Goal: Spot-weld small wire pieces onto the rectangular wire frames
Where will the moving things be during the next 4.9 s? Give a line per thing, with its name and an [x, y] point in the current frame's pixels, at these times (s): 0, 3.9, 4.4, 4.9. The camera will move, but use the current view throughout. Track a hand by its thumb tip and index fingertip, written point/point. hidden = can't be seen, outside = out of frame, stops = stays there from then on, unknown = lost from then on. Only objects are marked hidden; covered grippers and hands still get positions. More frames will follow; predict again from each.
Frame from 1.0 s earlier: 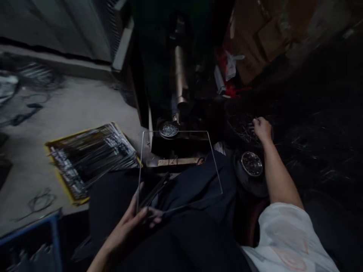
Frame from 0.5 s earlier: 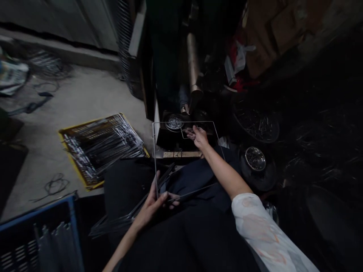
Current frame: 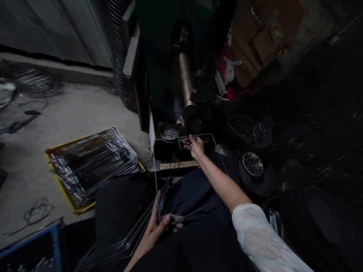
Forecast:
rectangular wire frame: [192, 175] [180, 177] [181, 174] [182, 171]
small U-shaped wire piece: [185, 144] [178, 139] [177, 137] [175, 136]
right hand: [190, 135]/[192, 137] [201, 124]/[202, 129] [242, 174]/[244, 174] [247, 176]/[246, 175]

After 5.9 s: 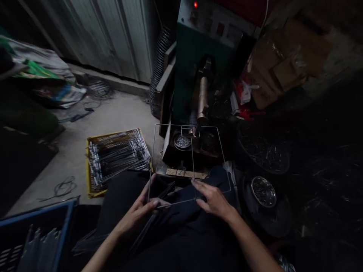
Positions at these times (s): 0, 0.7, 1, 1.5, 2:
rectangular wire frame: [192, 165] [192, 164] [192, 163] [193, 149] [191, 117]
small U-shaped wire piece: [190, 132] [194, 132] [193, 131] [194, 121] [192, 98]
straight wire crosspiece: [193, 162] [196, 160] [196, 159] [196, 154] [193, 120]
left hand: [159, 199]/[151, 179] [161, 200]/[155, 180] [161, 197]/[154, 179] [165, 179]/[157, 161] [167, 138]/[161, 124]
right hand: [199, 201]/[191, 182] [202, 202]/[194, 184] [202, 200]/[194, 182] [200, 182]/[195, 167] [199, 142]/[201, 131]

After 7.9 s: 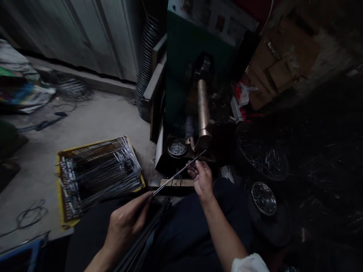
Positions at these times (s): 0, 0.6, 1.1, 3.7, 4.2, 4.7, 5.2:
rectangular wire frame: [179, 174] [176, 168] [175, 166] [185, 159] [184, 162] [188, 161] [188, 159]
left hand: [150, 204]/[154, 194] [147, 200]/[150, 190] [147, 197]/[149, 186] [152, 191]/[150, 190] [152, 194]/[152, 191] [160, 190]/[162, 186] [165, 179]/[169, 180]
right hand: [196, 161]/[198, 163] [194, 156]/[196, 156] [193, 155]/[195, 155] unknown

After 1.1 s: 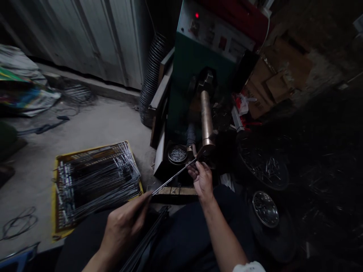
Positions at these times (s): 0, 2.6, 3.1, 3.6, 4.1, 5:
rectangular wire frame: [178, 173] [188, 166] [187, 169] [190, 168] [191, 167] [203, 153]
left hand: [150, 205]/[152, 194] [154, 199]/[152, 198] [154, 202]/[154, 199] [162, 198]/[164, 194] [167, 187]/[170, 188] [179, 173]/[181, 174]

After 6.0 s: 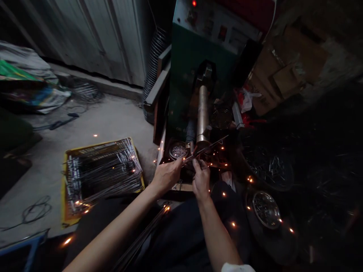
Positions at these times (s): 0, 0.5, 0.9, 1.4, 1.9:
rectangular wire frame: [204, 150] [210, 151] [201, 167] [79, 167] [100, 176]
left hand: [178, 166]/[179, 166] [185, 160]/[185, 161] [176, 169]/[178, 172] [19, 192]/[35, 192] [77, 193]/[78, 195]
right hand: [195, 160]/[193, 161] [200, 156]/[197, 160] [180, 197]/[180, 197] [166, 227]/[164, 228] [173, 226]/[172, 226]

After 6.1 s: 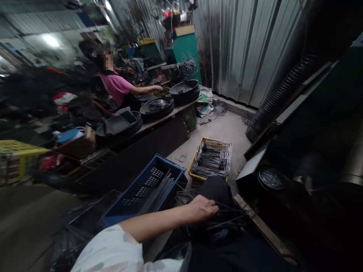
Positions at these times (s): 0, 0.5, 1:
rectangular wire frame: [214, 207] [217, 209] [225, 199]
left hand: [214, 215]/[213, 213] [208, 200]/[208, 200] [213, 182]/[208, 186]

